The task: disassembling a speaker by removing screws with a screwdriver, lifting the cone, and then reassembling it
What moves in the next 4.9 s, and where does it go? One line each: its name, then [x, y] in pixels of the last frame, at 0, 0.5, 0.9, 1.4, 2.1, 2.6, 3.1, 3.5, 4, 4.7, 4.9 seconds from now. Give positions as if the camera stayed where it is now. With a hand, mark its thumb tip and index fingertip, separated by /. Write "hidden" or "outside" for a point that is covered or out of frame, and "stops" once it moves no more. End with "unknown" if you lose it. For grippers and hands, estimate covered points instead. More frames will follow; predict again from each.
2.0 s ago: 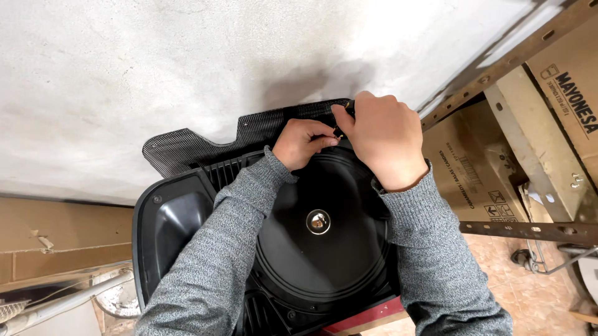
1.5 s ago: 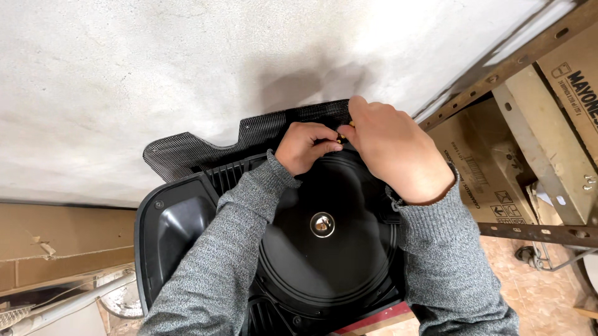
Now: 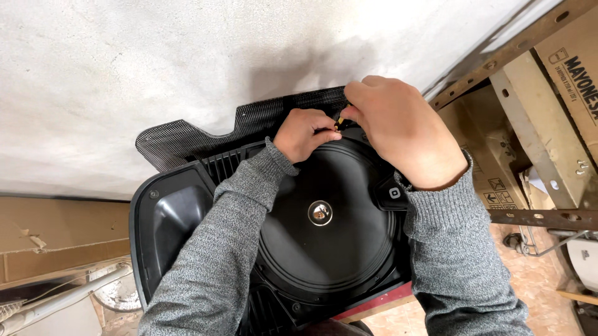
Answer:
black and yellow screwdriver: [342, 115] [341, 118] [342, 119] [342, 116] [339, 109] [347, 113] [340, 129] [349, 114] [341, 122] stops
right hand: [347, 107]/[373, 121] [339, 97]/[382, 131] [351, 102]/[371, 121] [346, 125]/[362, 127] [330, 111]/[358, 125] [340, 127]/[363, 126] [343, 110]/[366, 124] [346, 123]/[362, 116] [344, 107]/[370, 119] [334, 118]/[372, 123] [342, 106]/[370, 121]

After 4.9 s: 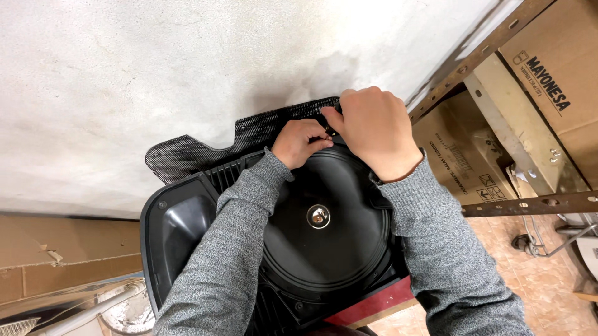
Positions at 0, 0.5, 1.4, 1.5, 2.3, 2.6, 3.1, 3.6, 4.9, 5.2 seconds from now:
right hand: [329, 112]/[355, 124] [332, 130]/[345, 123] [341, 112]/[348, 115] [342, 112]/[346, 115] [329, 107]/[358, 121] [345, 115]/[347, 116] [323, 120]/[362, 124] [341, 119]/[345, 120] [326, 113]/[351, 119] [337, 118]/[344, 125]

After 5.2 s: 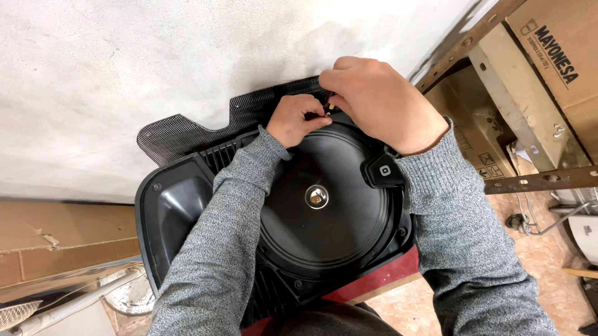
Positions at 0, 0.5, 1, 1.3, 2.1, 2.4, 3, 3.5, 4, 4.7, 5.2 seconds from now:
right hand: [335, 94]/[343, 101] [316, 102]/[348, 96] [330, 103]/[322, 99] [322, 103]/[343, 100] [317, 108]/[339, 96] [328, 99]/[346, 101] [334, 98]/[341, 105] [320, 94]/[351, 94] [328, 96]/[343, 101] [318, 91]/[348, 98] [327, 96]/[342, 100]

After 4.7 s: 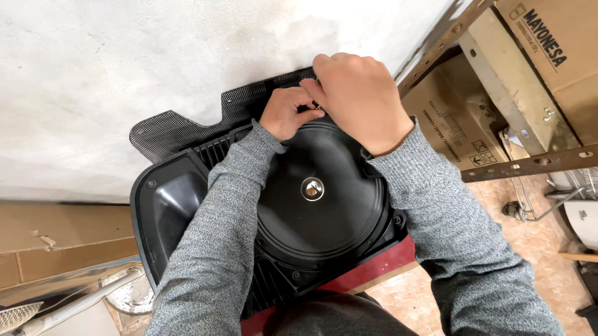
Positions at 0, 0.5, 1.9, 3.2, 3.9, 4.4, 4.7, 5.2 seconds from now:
black and yellow screwdriver: [319, 103] [321, 88] hidden [321, 102] [332, 97] [340, 94] [333, 93] [327, 97]
left hand: [326, 114]/[316, 114] [327, 114]/[320, 111] [328, 111]/[327, 110] [314, 116]/[319, 116] [319, 111]/[319, 114] [313, 110]/[318, 114] stops
right hand: [310, 82]/[340, 88] [319, 87]/[334, 90] [323, 90]/[330, 102] [327, 79]/[334, 82] [341, 97]/[329, 101] [349, 87]/[355, 86] [343, 82]/[353, 86] [339, 87]/[347, 95]

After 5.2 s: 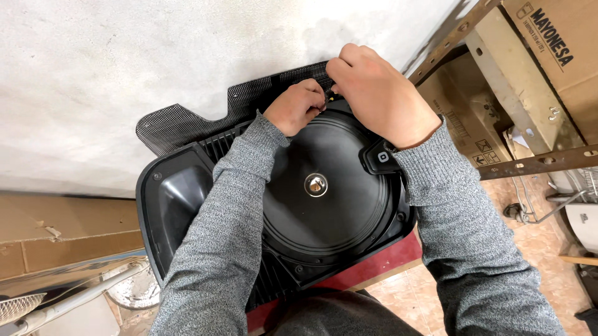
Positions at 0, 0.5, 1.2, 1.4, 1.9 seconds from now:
right hand: [344, 82]/[352, 91] [347, 88]/[340, 97] [344, 92]/[329, 95] [325, 96]/[332, 95] [314, 99]/[319, 95]

